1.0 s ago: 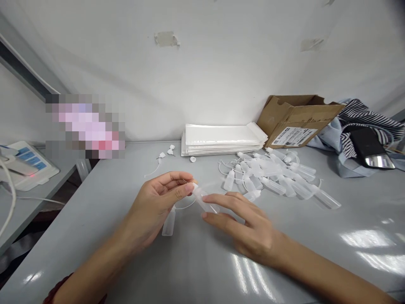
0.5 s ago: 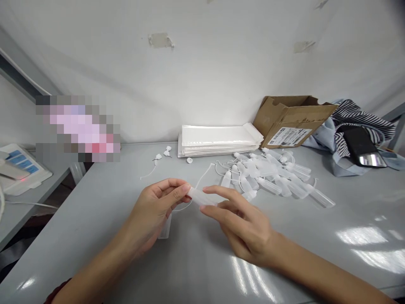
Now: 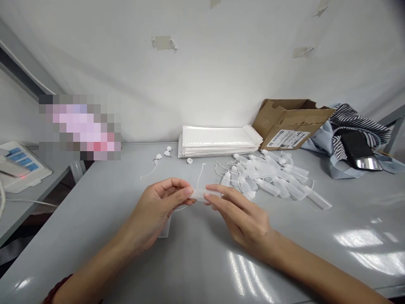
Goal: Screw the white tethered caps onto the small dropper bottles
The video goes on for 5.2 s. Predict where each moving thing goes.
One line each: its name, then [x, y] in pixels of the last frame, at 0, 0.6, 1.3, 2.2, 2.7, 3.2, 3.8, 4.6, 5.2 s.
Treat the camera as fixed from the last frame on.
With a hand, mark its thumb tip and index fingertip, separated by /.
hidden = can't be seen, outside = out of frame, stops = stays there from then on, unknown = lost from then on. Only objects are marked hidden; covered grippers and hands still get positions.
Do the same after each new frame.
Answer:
small translucent dropper bottle: [206, 195] [212, 201] [210, 206] [212, 211] [213, 208] [212, 204] [213, 204] [216, 205] hidden
white needle-tip bottle cap: [192, 193] [198, 200] [196, 200] [196, 198] [196, 202] [200, 203] [201, 203] [202, 207] hidden
left hand: [193, 187]/[190, 190] [198, 203]/[198, 202] [201, 198]/[195, 197] [200, 200]/[202, 195] [195, 191]/[185, 219] [202, 201]/[199, 216] [203, 202]/[202, 213] [201, 209]/[203, 211] [160, 163]/[163, 158]
right hand: [224, 206]/[205, 199] [215, 187]/[219, 220] [208, 211]/[204, 201] [213, 197]/[206, 217] [214, 212]/[207, 206] [216, 197]/[213, 215] [215, 193]/[219, 212] [218, 189]/[222, 212] [241, 179]/[231, 176]

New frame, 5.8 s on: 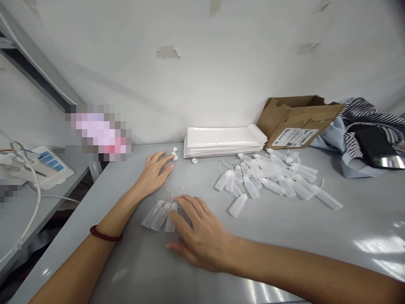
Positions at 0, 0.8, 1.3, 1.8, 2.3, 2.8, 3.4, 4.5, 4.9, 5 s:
small translucent dropper bottle: [171, 220] [176, 229] [191, 236] [205, 222] [201, 207] [203, 203] [201, 202] [207, 202] [210, 200] [209, 200]
white needle-tip bottle cap: hidden hidden [169, 171] [188, 180] [195, 187] [196, 193] [193, 195] [197, 195] [197, 192] [197, 190]
left hand: [173, 164]/[175, 157] [180, 166]/[186, 160] [173, 172]/[176, 169] [191, 181]/[189, 177] [197, 187]/[195, 182] [196, 188]/[196, 187] [195, 189]/[194, 191] [197, 190]/[197, 191] [198, 195]/[199, 184] [198, 195]/[199, 177]
right hand: [168, 244]/[170, 216] [175, 236]/[171, 231] [190, 251]/[180, 228] [206, 229]/[192, 218] [206, 220]/[204, 229] [205, 218]/[207, 226] [208, 220]/[205, 226] [209, 209]/[198, 198] [210, 190]/[201, 200] [210, 190]/[202, 201]

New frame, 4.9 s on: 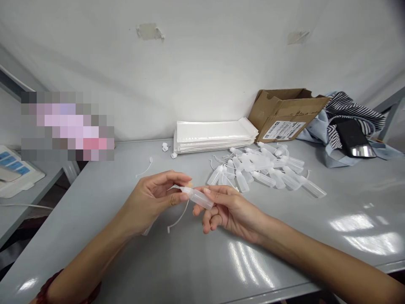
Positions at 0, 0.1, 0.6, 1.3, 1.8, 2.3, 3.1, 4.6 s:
small translucent dropper bottle: [202, 199] [201, 198] [199, 196] [199, 197] [194, 205] [204, 202] hidden hidden
small translucent dropper bottle: [148, 224] [148, 224] [148, 224] [148, 224] [148, 224] [148, 224] [148, 224] [160, 224]
left hand: [190, 193]/[190, 182] [190, 194]/[190, 175] [190, 184]/[186, 196] [188, 187]/[172, 211] [190, 190]/[171, 213] [196, 197]/[190, 209] [172, 159]/[179, 154] unknown
right hand: [202, 187]/[193, 198] [202, 187]/[194, 199] [202, 187]/[197, 189] [203, 203]/[198, 188] [206, 211]/[190, 205] [203, 189]/[200, 200] [198, 198]/[189, 190] [163, 232]/[165, 201]

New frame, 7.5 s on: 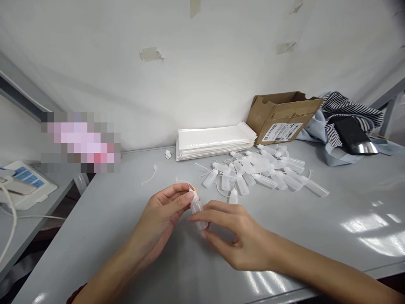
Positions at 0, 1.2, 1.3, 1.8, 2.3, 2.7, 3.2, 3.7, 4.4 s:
small translucent dropper bottle: [199, 215] [208, 223] [208, 224] [209, 210] [212, 214] [220, 215] [213, 202] [215, 209] [245, 152]
white needle-tip bottle cap: [194, 197] [199, 204] [200, 205] [202, 202] [201, 204] [204, 208] [198, 202] [198, 207] [234, 145]
left hand: [194, 191]/[194, 192] [200, 199]/[200, 188] [199, 200]/[201, 187] [200, 196]/[198, 211] [199, 199]/[201, 212] [202, 205]/[206, 213] [200, 200]/[196, 218] [200, 209]/[200, 216] [189, 189]/[185, 200]
right hand: [205, 233]/[188, 226] [206, 215]/[201, 228] [208, 213]/[200, 229] [204, 215]/[203, 213] [205, 208]/[208, 229] [209, 198]/[205, 228] [202, 208]/[202, 207] [206, 209]/[214, 224] [238, 159]/[243, 165]

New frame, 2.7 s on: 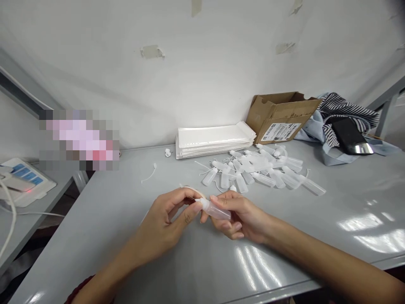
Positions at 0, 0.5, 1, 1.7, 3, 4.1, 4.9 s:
small translucent dropper bottle: [219, 212] [212, 200] [214, 206] [244, 150] hidden hidden hidden
small translucent dropper bottle: hidden hidden hidden hidden [148, 224] [159, 223] [203, 207]
white needle-tip bottle cap: [204, 204] [198, 200] [198, 204] [234, 144] hidden hidden hidden
white needle-tip bottle cap: [168, 155] [168, 155] [168, 155] [168, 155] [172, 175] [152, 165] [184, 182]
white needle-tip bottle cap: [167, 151] [167, 151] [167, 151] [167, 151] hidden [146, 167] [147, 167]
left hand: [201, 202]/[206, 210] [199, 197]/[196, 215] [199, 206]/[199, 213] [189, 186]/[185, 198] [176, 177]/[175, 170] [154, 161]/[152, 153] [187, 181]/[185, 175]
right hand: [209, 195]/[204, 224] [202, 205]/[201, 204] [206, 206]/[213, 221] [237, 157]/[242, 163] [213, 198]/[207, 199] [167, 231]/[160, 230] [210, 214]/[194, 219]

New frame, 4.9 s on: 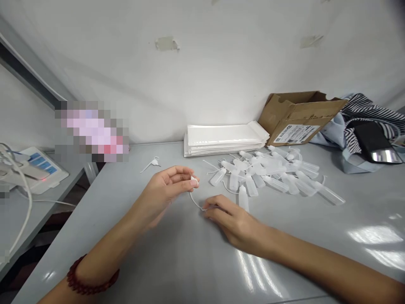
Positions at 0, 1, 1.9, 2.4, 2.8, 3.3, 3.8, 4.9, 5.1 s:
small translucent dropper bottle: [213, 209] [232, 198] [234, 213] [225, 221] [230, 215] [228, 216] [230, 217] [228, 214] [228, 215]
white needle-tip bottle cap: [194, 182] [212, 196] [217, 200] [212, 214] [216, 209] [218, 210] [218, 211] [218, 209] [217, 207]
left hand: [197, 180]/[195, 174] [213, 196]/[209, 193] [215, 203]/[214, 193] [214, 202]/[193, 222] [215, 206]/[213, 214] [216, 205]/[207, 223] [213, 202]/[205, 221] [216, 197]/[204, 216] [217, 204]/[211, 214]
right hand: [218, 216]/[202, 219] [222, 200]/[216, 195] [222, 192]/[219, 220] [210, 226]/[209, 216] [212, 217]/[219, 218] [211, 221]/[216, 215] [213, 220]/[216, 214] [211, 218]/[215, 208] [211, 220]/[217, 212]

